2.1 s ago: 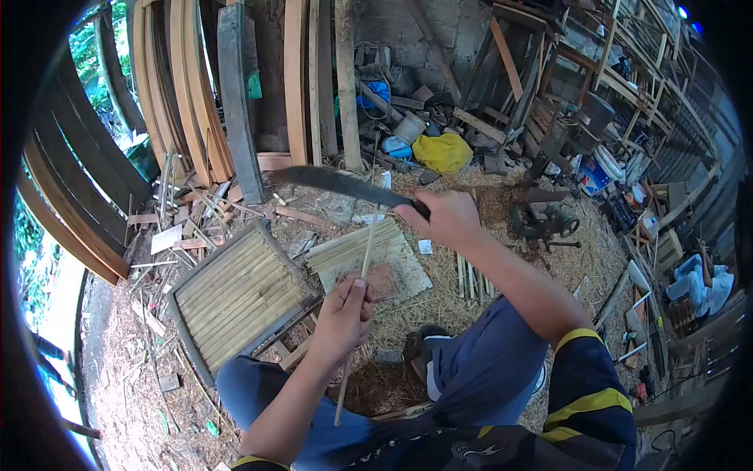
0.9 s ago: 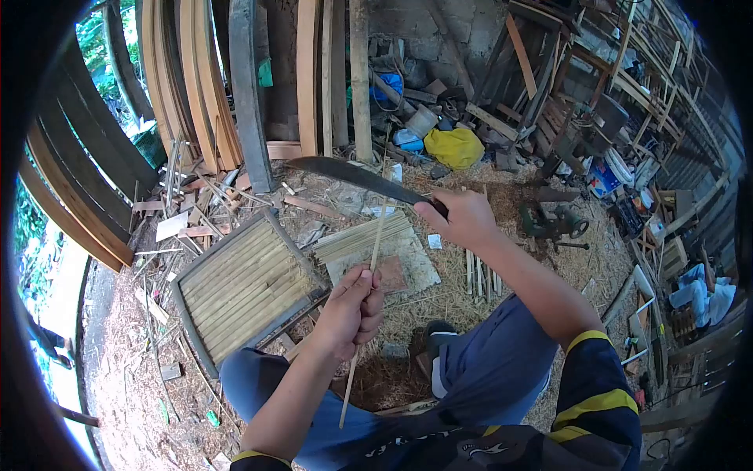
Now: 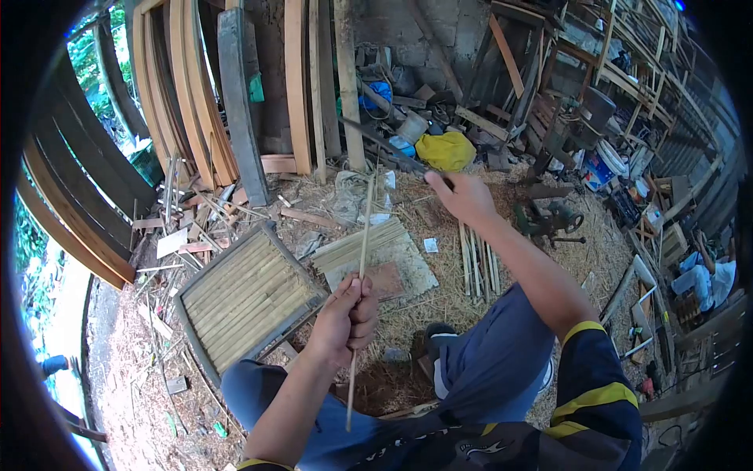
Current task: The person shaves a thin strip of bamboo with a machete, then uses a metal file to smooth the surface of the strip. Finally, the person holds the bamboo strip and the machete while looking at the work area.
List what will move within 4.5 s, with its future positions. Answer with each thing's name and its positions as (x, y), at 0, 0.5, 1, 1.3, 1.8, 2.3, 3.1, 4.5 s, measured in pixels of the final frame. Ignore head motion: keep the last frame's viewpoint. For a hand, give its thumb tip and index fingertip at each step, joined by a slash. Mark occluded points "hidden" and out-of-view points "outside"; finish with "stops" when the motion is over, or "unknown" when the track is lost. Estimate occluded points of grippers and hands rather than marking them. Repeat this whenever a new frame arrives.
machete with dark blade and black handle: (400, 155) (342, 258) (340, 247) (335, 253) (342, 258) (391, 156) (354, 173) (306, 232)
thin bamboo strip: (360, 292) (357, 292) (353, 295) (349, 294) (354, 297) (340, 285) (262, 230) (281, 228)
left hand: (359, 277)/(365, 293) (355, 270)/(367, 285) (355, 271)/(364, 288) (351, 275)/(360, 291) (353, 277)/(363, 292) (334, 273)/(347, 287) (263, 240)/(273, 230) (228, 229)/(224, 203)
right hand: (427, 177)/(445, 194) (382, 268)/(412, 252) (378, 259)/(405, 243) (372, 258)/(400, 241) (384, 254)/(410, 240) (417, 171)/(429, 207) (365, 195)/(376, 232) (295, 280)/(312, 274)

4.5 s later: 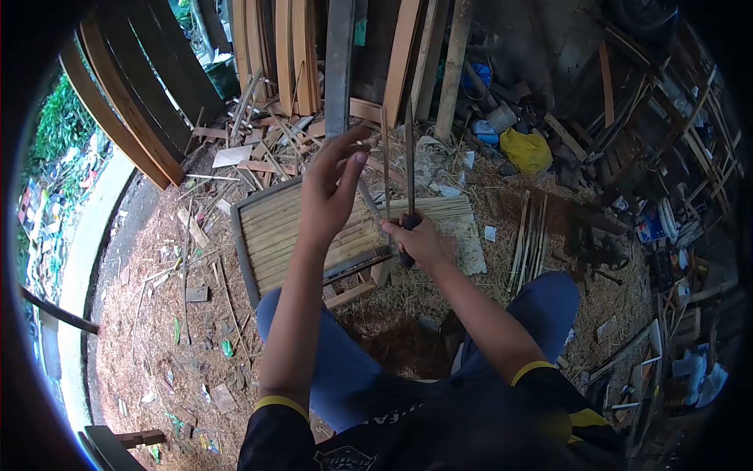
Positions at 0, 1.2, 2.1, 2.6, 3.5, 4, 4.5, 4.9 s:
machete with dark blade and black handle: (409, 183) (392, 194) (371, 231) (384, 231) (379, 243) (387, 235) (382, 234) (400, 241)
thin bamboo strip: (386, 171) (412, 213) (412, 244) (408, 241) (410, 250) (407, 246) (401, 228) (401, 224)
left hand: (360, 155)/(362, 128) (387, 208)/(389, 193) (380, 253)/(378, 239) (375, 246)/(367, 236) (375, 256)/(371, 244) (373, 251)/(367, 239) (366, 221)/(356, 211) (360, 210)/(348, 199)
right hand: (385, 224)/(401, 224) (425, 248)/(418, 285) (419, 291)/(414, 305) (416, 277)/(417, 300) (421, 280)/(417, 304) (412, 275)/(414, 296) stops

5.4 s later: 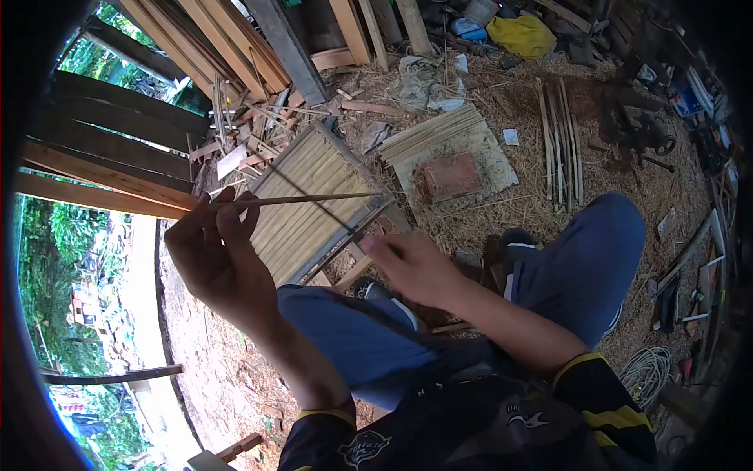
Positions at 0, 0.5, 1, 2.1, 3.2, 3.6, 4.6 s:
machete with dark blade and black handle: (324, 208) (328, 178) (294, 215) (305, 220) (311, 224) (281, 240) (315, 221)
thin bamboo strip: (288, 200) (298, 203) (310, 225) (297, 240) (306, 253) (298, 247) (290, 241)
left hand: (224, 208)/(208, 201) (237, 208)/(220, 193) (255, 244)/(236, 235) (249, 266)/(224, 259) (266, 282)/(252, 269) (255, 272)/(230, 265) (241, 267)/(213, 258)
right hand: (367, 242)/(385, 271) (376, 221)/(393, 258) (348, 265)/(375, 295) (355, 253)/(384, 281) (362, 254)/(398, 277) (355, 269)/(378, 284) (371, 252)/(390, 270)

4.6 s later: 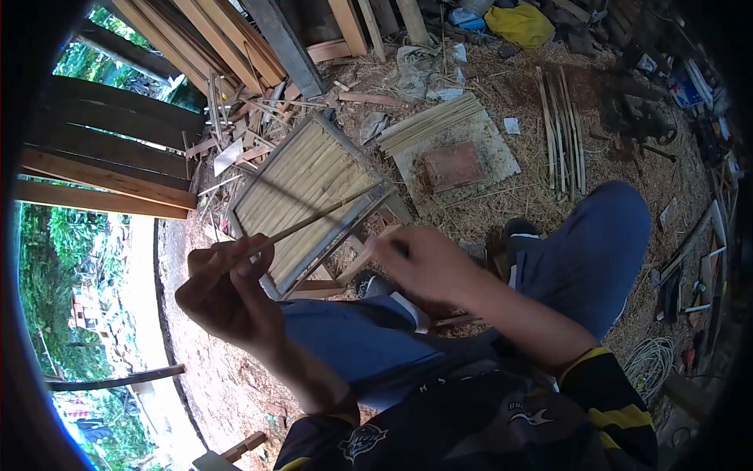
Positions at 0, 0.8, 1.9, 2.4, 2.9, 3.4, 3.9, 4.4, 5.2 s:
machete with dark blade and black handle: (315, 211) (311, 210) (376, 188) (355, 196) (279, 230) (336, 203) (291, 221) (362, 192) (386, 184)
thin bamboo strip: (288, 231) (287, 229) (274, 227) (272, 232) (288, 237) (294, 242) (296, 240) (290, 236) (283, 235)
left hand: (235, 261)/(205, 252) (230, 255)/(205, 248) (219, 253)/(198, 247) (218, 256)/(200, 250) (244, 266)/(217, 258) (249, 268)/(227, 260) (253, 270)/(225, 262) (234, 270)/(208, 258) (223, 267)/(203, 257)
right hand: (375, 242)/(395, 262) (378, 238)/(394, 253) (414, 213)/(439, 240) (395, 222)/(422, 241) (357, 260)/(375, 274) (375, 237)/(398, 255) (363, 253)/(386, 264) (391, 220)/(416, 242) (414, 210)/(442, 236)

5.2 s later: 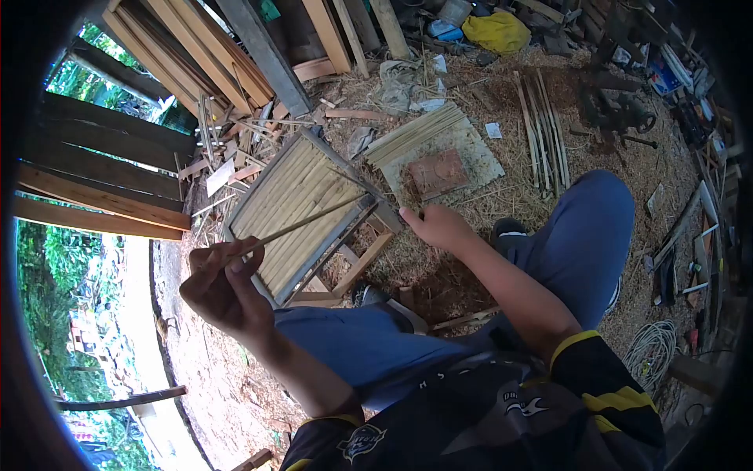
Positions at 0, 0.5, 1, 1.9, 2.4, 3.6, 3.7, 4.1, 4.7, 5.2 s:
machete with dark blade and black handle: (374, 191) (341, 198) (256, 263) (266, 263) (310, 231) (323, 211) (300, 234) (333, 212) (367, 198) (362, 200)
thin bamboo strip: (282, 232) (280, 235) (288, 258) (294, 263) (300, 267) (288, 258) (289, 256) (283, 250) (276, 240) (278, 235)
left hand: (229, 261)/(209, 254) (228, 266)/(209, 258) (249, 286)/(240, 285) (264, 287)/(249, 291) (276, 294)/(264, 300) (257, 282)/(240, 283) (259, 287)/(243, 286) (243, 281)/(224, 272) (232, 265)/(217, 261) (232, 265)/(211, 250)
right hand: (402, 213)/(430, 237) (375, 216)/(403, 239) (321, 293)/(364, 305) (336, 287)/(368, 293) (360, 253)/(391, 267) (362, 237)/(390, 251) (357, 250)/(387, 260) (373, 229)/(398, 246) (395, 216)/(423, 240) (400, 216)/(429, 237)

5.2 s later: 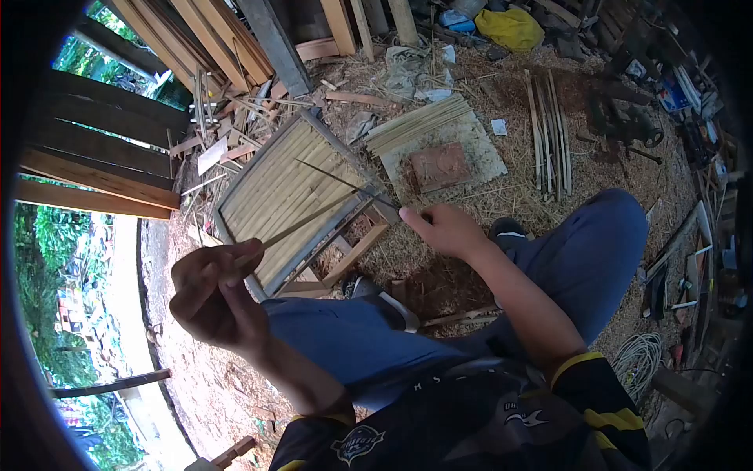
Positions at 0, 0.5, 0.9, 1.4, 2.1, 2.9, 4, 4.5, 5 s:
machete with dark blade and black handle: (365, 192) (355, 195) (378, 188) (378, 187) (370, 190) (381, 188) (356, 189) (342, 182) (357, 185)
thin bamboo strip: (277, 238) (278, 230) (276, 229) (269, 228) (276, 212) (266, 194) (248, 170) (250, 172) (258, 181)
left hand: (221, 273)/(196, 255) (216, 266)/(193, 252) (216, 260)/(194, 248) (214, 255)/(194, 247) (211, 232)/(232, 223) (203, 193)/(219, 184) (186, 170)/(208, 158) (184, 170)/(210, 161) (179, 186)/(211, 193)
right hand: (405, 213)/(432, 236) (400, 214)/(426, 233) (407, 211)/(432, 237) (408, 208)/(435, 235) (403, 213)/(425, 237) (407, 208)/(426, 235) (377, 207)/(394, 224) (377, 207)/(396, 228) (385, 209)/(405, 231)

